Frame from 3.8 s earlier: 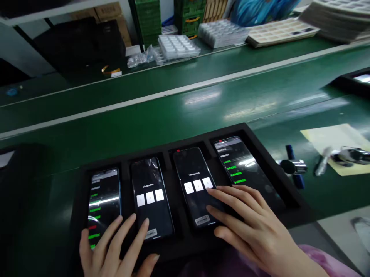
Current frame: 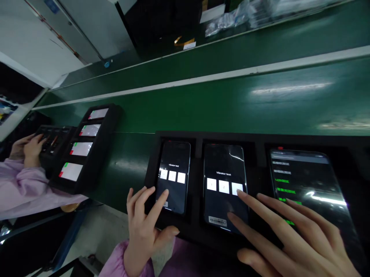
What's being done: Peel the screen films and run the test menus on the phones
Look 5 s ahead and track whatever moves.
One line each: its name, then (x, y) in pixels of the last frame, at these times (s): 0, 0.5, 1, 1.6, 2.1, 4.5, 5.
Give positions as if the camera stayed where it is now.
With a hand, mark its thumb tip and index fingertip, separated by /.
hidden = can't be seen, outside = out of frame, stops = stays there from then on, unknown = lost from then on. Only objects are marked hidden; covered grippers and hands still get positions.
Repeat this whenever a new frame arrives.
left hand: (175, 227)/(167, 190) (175, 225)/(166, 192) (175, 222)/(166, 192) (194, 223)/(178, 179) (167, 224)/(152, 188) (217, 241)/(215, 210) (223, 244)/(217, 210)

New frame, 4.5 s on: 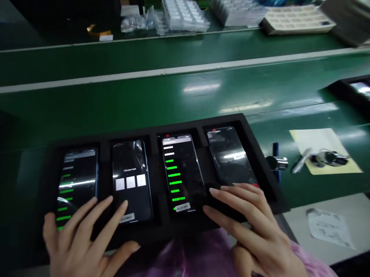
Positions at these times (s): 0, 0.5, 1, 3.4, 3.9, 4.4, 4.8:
left hand: (131, 233)/(124, 206) (134, 233)/(124, 206) (134, 232)/(124, 205) outside/(112, 234) (120, 254)/(118, 238) (187, 242)/(181, 209) (194, 243)/(187, 212)

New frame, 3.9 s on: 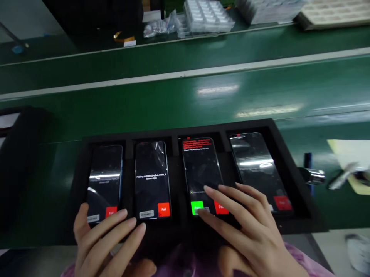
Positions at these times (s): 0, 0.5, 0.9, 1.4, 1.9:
left hand: (143, 248)/(142, 233) (209, 248)/(202, 214) (218, 250)/(210, 218) (204, 241)/(201, 218) (118, 228)/(117, 215)
right hand: (230, 261)/(207, 217) (341, 228)/(276, 202) (355, 243)/(292, 199) (323, 224)/(277, 206) (250, 231)/(233, 223)

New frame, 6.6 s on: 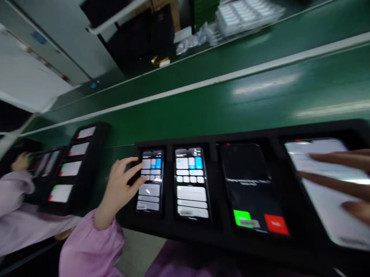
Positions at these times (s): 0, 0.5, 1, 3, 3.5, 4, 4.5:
black foam tray with four phones: (219, 187) (219, 187) (219, 187) (208, 114) (257, 107) stops
left hand: (142, 175)/(144, 165) (140, 174)/(144, 164) (181, 176)/(183, 164) (155, 142)/(139, 118) (234, 154)/(233, 156) (228, 206)/(248, 203) (218, 174)/(230, 160)

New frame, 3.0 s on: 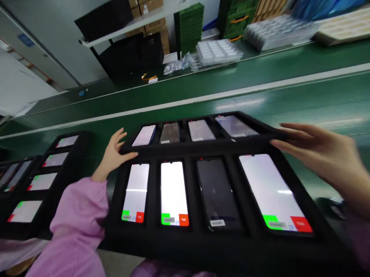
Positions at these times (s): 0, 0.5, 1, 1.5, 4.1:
black foam tray with four phones: (185, 131) (219, 130) stops
clear screen film with barcode label: (269, 192) (269, 192) (269, 192) (269, 192) (260, 166)
left hand: (140, 154)/(125, 130) (206, 167)/(207, 168) (201, 215)/(217, 211) (194, 185)/(204, 172) (190, 164)/(188, 158)
right hand: (271, 135)/(275, 126) (254, 159)/(254, 159) (255, 159)/(253, 161) (262, 163)/(257, 161) (285, 156)/(284, 157)

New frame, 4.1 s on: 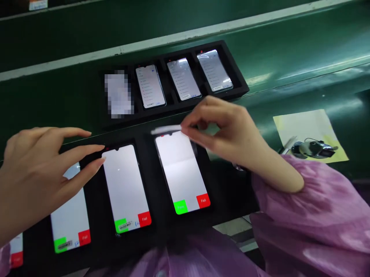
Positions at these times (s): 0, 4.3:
clear screen film with barcode label: (172, 142) (150, 179)
clear screen film with barcode label: (126, 189) (115, 141)
right hand: (185, 129)/(183, 132) (115, 136)/(119, 139)

